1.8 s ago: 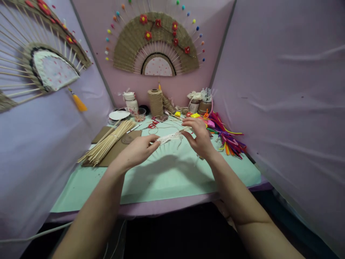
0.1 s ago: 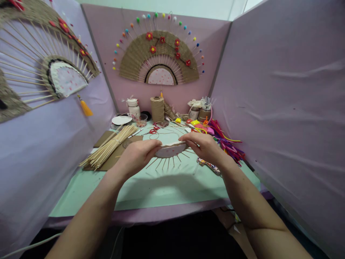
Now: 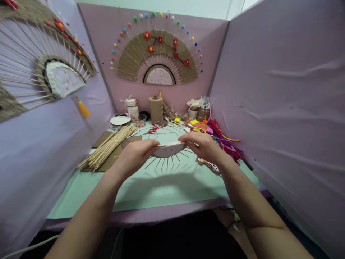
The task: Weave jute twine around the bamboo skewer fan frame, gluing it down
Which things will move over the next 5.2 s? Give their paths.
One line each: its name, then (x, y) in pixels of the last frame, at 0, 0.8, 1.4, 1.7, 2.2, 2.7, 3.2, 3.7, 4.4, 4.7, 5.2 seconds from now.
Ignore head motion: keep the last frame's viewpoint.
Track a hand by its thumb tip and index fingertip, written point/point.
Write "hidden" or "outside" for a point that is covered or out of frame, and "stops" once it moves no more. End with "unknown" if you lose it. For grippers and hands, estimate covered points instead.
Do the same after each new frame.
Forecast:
white lace trim strip: (169, 144) (170, 143) (169, 143) (168, 143) (169, 143) (172, 138) (169, 135) (169, 134) hidden hidden hidden
floral-patterned hot glue gun: (208, 165) (208, 165) (208, 165) (208, 165) (208, 165) (208, 165) (210, 159) (210, 129) (197, 130) (186, 148) (183, 152)
left hand: (157, 147)/(159, 148) (156, 148)/(160, 145) (155, 150)/(158, 146) (153, 148)/(156, 149) (158, 148)/(160, 141) (163, 141)/(165, 141) (160, 134)/(158, 138) (158, 137)/(164, 132) (158, 149)/(155, 150) (161, 153)/(156, 156) (161, 155)/(157, 157)
right hand: (187, 141)/(180, 143) (187, 143)/(180, 139) (185, 142)/(181, 143) (185, 143)/(181, 144) (185, 142)/(182, 144) (211, 150)/(211, 147) (208, 161)/(210, 161) (194, 141)/(195, 136) (191, 140)/(193, 132) (187, 156)/(188, 166) (186, 159)/(190, 173)

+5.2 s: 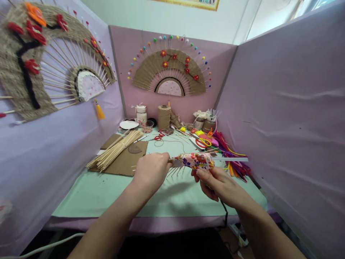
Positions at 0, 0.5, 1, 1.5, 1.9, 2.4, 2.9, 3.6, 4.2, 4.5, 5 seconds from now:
semicircular bamboo skewer fan frame: (176, 162) (176, 162) (177, 162) (178, 161) (179, 160) (180, 159) (181, 158) (182, 158) (179, 154) (175, 152) (174, 151)
floral-patterned hot glue gun: (197, 161) (196, 162) (199, 161) (205, 158) (208, 157) (217, 156) (221, 155) (221, 155) (231, 159) (215, 171) (214, 174)
left hand: (170, 162)/(165, 164) (170, 162)/(165, 164) (169, 162)/(164, 164) (170, 161)/(164, 164) (169, 161)/(163, 163) (169, 160)/(164, 162) (169, 160)/(164, 162) (169, 160)/(163, 162) (167, 156)/(160, 159) (165, 153)/(158, 157) (164, 150)/(160, 148)
right hand: (195, 169)/(197, 183) (194, 170)/(203, 191) (195, 169)/(208, 194) (199, 167)/(213, 193) (202, 166)/(216, 190) (209, 164)/(224, 190) (214, 162)/(226, 185) (215, 161)/(222, 179) (223, 165)/(226, 170) (216, 174)/(218, 170) (187, 148)/(185, 133)

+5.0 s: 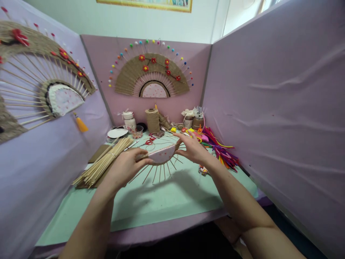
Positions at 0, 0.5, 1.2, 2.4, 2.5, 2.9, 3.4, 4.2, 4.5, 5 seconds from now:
semicircular bamboo skewer fan frame: (162, 155) (160, 154) (161, 154) (162, 154) (162, 154) (162, 153) (162, 156) (162, 156) (162, 156) (154, 160)
white lace trim strip: hidden (156, 133) (165, 132) (168, 145) (167, 145) (165, 144) (164, 147) (161, 149) (162, 149) (150, 152)
left hand: (151, 155)/(148, 154) (154, 132)/(152, 128) (163, 131)/(162, 133) (163, 143)/(166, 146) (162, 143)/(166, 146) (159, 144)/(161, 143) (153, 146)/(154, 146) (144, 151)/(143, 142) (148, 157)/(149, 153) (151, 158)/(151, 149)
right hand: (175, 149)/(171, 134) (173, 151)/(171, 135) (174, 149)/(174, 135) (177, 149)/(174, 145) (177, 149)/(174, 145) (177, 150)/(174, 144) (179, 150)/(175, 147) (178, 150)/(175, 148) (176, 154)/(176, 142) (155, 152)/(157, 154)

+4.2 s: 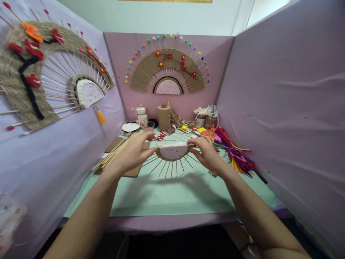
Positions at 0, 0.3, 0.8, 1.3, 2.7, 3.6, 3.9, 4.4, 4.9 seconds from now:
semicircular bamboo skewer fan frame: (174, 153) (174, 152) (166, 155) (167, 155) (170, 157) (177, 156) (176, 155) (176, 155) (178, 153)
white lace trim strip: (174, 145) (174, 145) (163, 147) (165, 147) (166, 148) (177, 150) (176, 150) (173, 150) (178, 146)
left hand: (158, 146)/(157, 136) (161, 152)/(161, 148) (163, 153)/(163, 144) (164, 153)/(169, 145) (164, 154)/(166, 144) (164, 155)/(167, 151) (167, 157)/(168, 143) (167, 155)/(171, 150) (171, 157)/(179, 140)
right hand: (190, 148)/(187, 146) (189, 151)/(190, 140) (168, 148)/(169, 149) (167, 150)/(167, 151) (170, 148)/(167, 145) (186, 148)/(185, 148) (187, 148)/(184, 141) (181, 149)/(176, 147) (184, 156)/(179, 145)

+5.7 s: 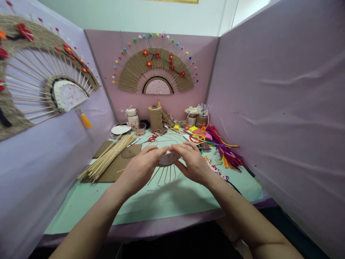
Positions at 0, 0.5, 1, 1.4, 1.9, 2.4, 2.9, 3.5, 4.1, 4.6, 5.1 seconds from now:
semicircular bamboo skewer fan frame: (168, 158) (170, 159) (170, 157) (171, 157) (168, 158) (168, 160) (159, 154) (165, 156) (169, 153) (165, 156) (162, 157)
white lace trim strip: (168, 152) (173, 151) (170, 151) (171, 152) (168, 161) (169, 167) (163, 162) (167, 163) (169, 162) (165, 165) (164, 164)
left hand: (157, 160)/(168, 147) (157, 160)/(169, 147) (157, 159)/(166, 145) (157, 160)/(161, 146) (152, 166)/(157, 155) (161, 182)/(164, 180) (152, 162)/(155, 159) (156, 163)/(157, 157) (166, 169)/(164, 164) (160, 163)/(159, 164) (157, 160)/(156, 163)
right hand: (177, 159)/(170, 145) (183, 157)/(179, 145) (183, 156)/(178, 145) (182, 154)/(178, 135) (183, 159)/(178, 157) (184, 161)/(180, 161) (185, 166)/(183, 159) (167, 163)/(169, 162) (172, 159)/(173, 159) (168, 162)/(169, 164) (169, 168)/(175, 156)

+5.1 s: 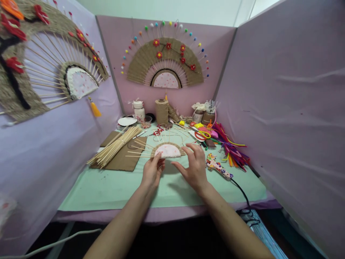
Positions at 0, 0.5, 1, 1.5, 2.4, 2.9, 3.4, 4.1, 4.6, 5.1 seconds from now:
semicircular bamboo skewer fan frame: (167, 150) (164, 152) (164, 153) (164, 151) (163, 152) (163, 152) (167, 151) (168, 159) stops
white lace trim strip: (169, 157) (165, 157) (165, 159) (166, 158) (164, 155) (163, 156) (166, 156) (168, 166) stops
left hand: (162, 152)/(161, 155) (159, 152)/(159, 155) (158, 152)/(158, 155) (159, 151)/(159, 155) (157, 148)/(161, 152) (148, 147)/(159, 152) (151, 153)/(152, 161) (163, 163)/(163, 164) (162, 161)/(162, 164) (161, 161)/(161, 160)
right hand: (174, 161)/(180, 150) (165, 158)/(167, 150) (171, 160)/(166, 153) (168, 164)/(170, 146) (168, 158)/(165, 153) (168, 159)/(165, 153) (173, 159)/(171, 152) (174, 167)/(172, 158) (174, 162)/(175, 163) (177, 161)/(177, 159)

